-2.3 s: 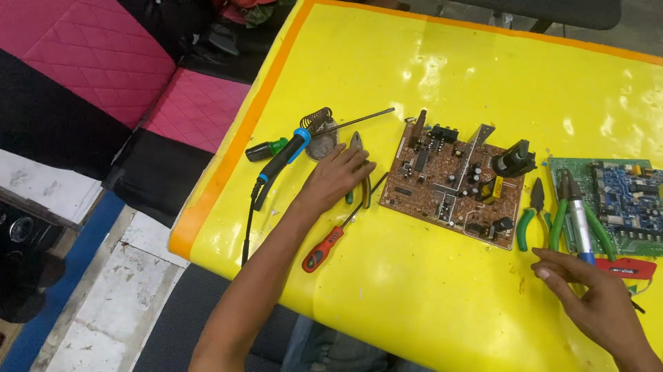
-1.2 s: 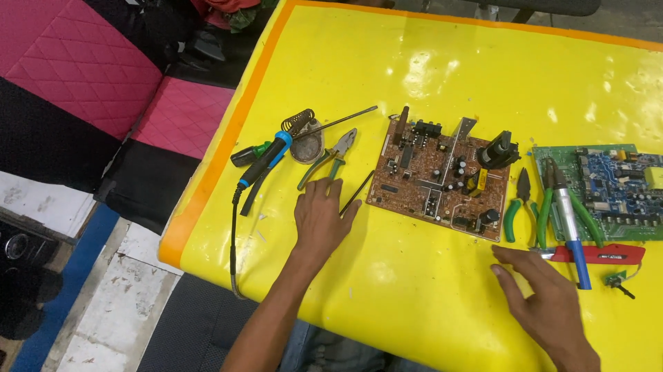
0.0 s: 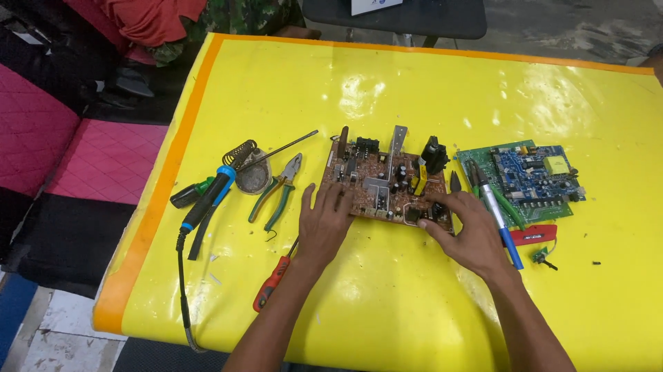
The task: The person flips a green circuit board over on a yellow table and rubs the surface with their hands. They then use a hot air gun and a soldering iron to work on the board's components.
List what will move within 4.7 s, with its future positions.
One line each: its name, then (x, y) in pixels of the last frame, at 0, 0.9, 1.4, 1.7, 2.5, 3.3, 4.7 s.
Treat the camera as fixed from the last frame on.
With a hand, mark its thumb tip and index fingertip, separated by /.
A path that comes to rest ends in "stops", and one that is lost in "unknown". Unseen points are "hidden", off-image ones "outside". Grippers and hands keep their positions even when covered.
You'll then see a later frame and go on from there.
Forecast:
large circuit board with green and brown sides: (387, 184) (429, 171) (405, 188) (393, 202) (396, 206) (392, 203) (389, 201)
left hand: (349, 212)/(350, 192) (368, 201)/(363, 195) (362, 226)/(365, 232) (381, 240)/(354, 268) (361, 244)/(349, 230) (347, 208)/(325, 187) (335, 179)/(343, 191)
right hand: (423, 223)/(429, 197) (457, 214)/(458, 192) (454, 196)/(466, 180) (433, 179)/(434, 166) (392, 156)/(384, 153) (429, 196)/(447, 172) (453, 184)/(454, 169)

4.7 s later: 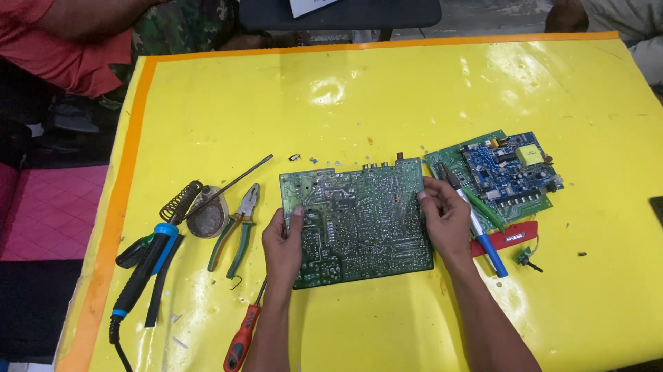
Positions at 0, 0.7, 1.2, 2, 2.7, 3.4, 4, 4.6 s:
left hand: (295, 211)/(306, 222) (293, 207)/(301, 223) (302, 190)/(284, 221) (296, 195)/(288, 224) (300, 192)/(288, 220) (320, 201)/(290, 219) (315, 198)/(294, 217) (322, 208)/(291, 217)
right hand: (422, 196)/(422, 180) (413, 176)/(417, 167) (416, 184)/(424, 176) (423, 184)/(427, 175) (418, 180)/(425, 176) (407, 187)/(425, 174) (401, 190)/(424, 166) (397, 196)/(419, 162)

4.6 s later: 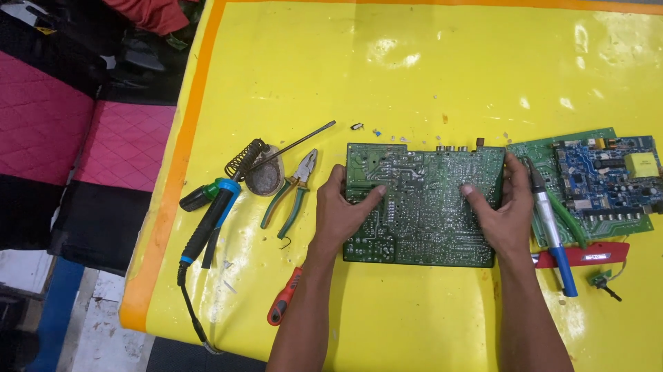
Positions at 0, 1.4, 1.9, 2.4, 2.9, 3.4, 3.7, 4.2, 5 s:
left hand: (384, 189)/(350, 192) (382, 196)/(355, 189) (385, 184)/(376, 158) (400, 199)/(390, 160) (422, 223)/(393, 164) (417, 223)/(400, 173) (417, 223)/(405, 178) (410, 212)/(409, 189) (405, 206)/(409, 188)
right hand: (467, 188)/(503, 155) (471, 191)/(489, 156) (473, 183)/(475, 170) (462, 182)/(480, 160) (427, 199)/(452, 174) (428, 213)/(449, 169) (435, 213)/(445, 175) (427, 205)/(441, 176) (428, 203)/(439, 175)

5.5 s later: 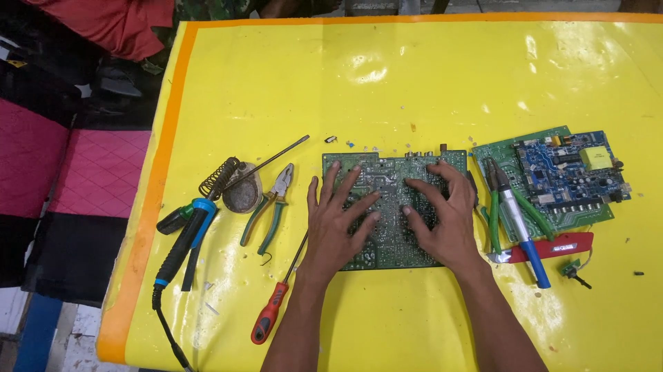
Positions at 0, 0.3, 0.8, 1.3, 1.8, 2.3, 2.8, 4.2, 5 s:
left hand: (383, 214)/(380, 198) (382, 215)/(380, 196) (383, 216)/(379, 193) (374, 209)/(379, 195) (374, 208)/(373, 186) (362, 203)/(371, 188) (365, 202)/(371, 183) (390, 217)/(384, 190) (399, 221)/(397, 190)
right hand: (405, 206)/(409, 183) (406, 211)/(412, 183) (417, 207)/(417, 180) (434, 197)/(425, 177) (444, 194)/(449, 167) (448, 192)/(446, 170) (438, 188)/(449, 157) (394, 213)/(395, 186) (413, 199)/(426, 175)

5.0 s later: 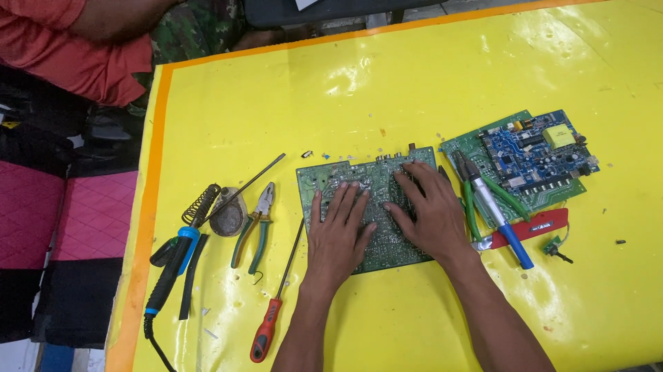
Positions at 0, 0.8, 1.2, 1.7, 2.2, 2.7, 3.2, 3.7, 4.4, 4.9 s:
left hand: (377, 222)/(370, 193) (375, 222)/(373, 197) (374, 222)/(358, 188) (361, 214)/(348, 185) (364, 221)/(354, 193) (371, 230)/(356, 198) (367, 225)/(355, 198) (367, 220)/(349, 190) (363, 218)/(357, 198) (363, 216)/(340, 184)
right hand: (387, 200)/(395, 175) (390, 195)/(400, 170) (382, 205)/(385, 181) (374, 209)/(381, 179) (376, 228)/(379, 177) (383, 229)/(383, 180) (405, 203)/(408, 176) (409, 194)/(408, 177) (378, 208)/(379, 179) (371, 211)/(374, 179)

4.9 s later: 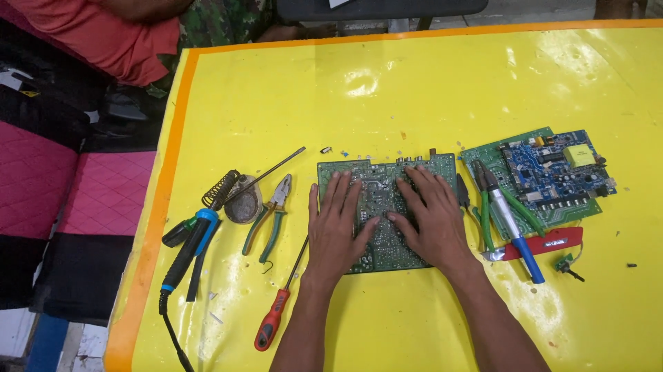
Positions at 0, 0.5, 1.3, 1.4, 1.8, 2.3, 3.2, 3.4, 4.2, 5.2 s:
left hand: (380, 215)/(362, 181) (376, 213)/(362, 186) (377, 215)/(370, 187) (377, 214)/(371, 188) (376, 213)/(370, 183) (376, 213)/(369, 186) (376, 216)/(373, 189) (376, 217)/(377, 202) (383, 220)/(366, 193) (341, 198)/(317, 175)
right hand: (389, 211)/(395, 180) (381, 220)/(391, 182) (407, 199)/(420, 175) (407, 199)/(423, 173) (399, 202)/(415, 176) (394, 205)/(407, 178) (381, 223)/(382, 193) (379, 221)/(382, 189) (416, 193)/(432, 168) (448, 188)/(455, 163)

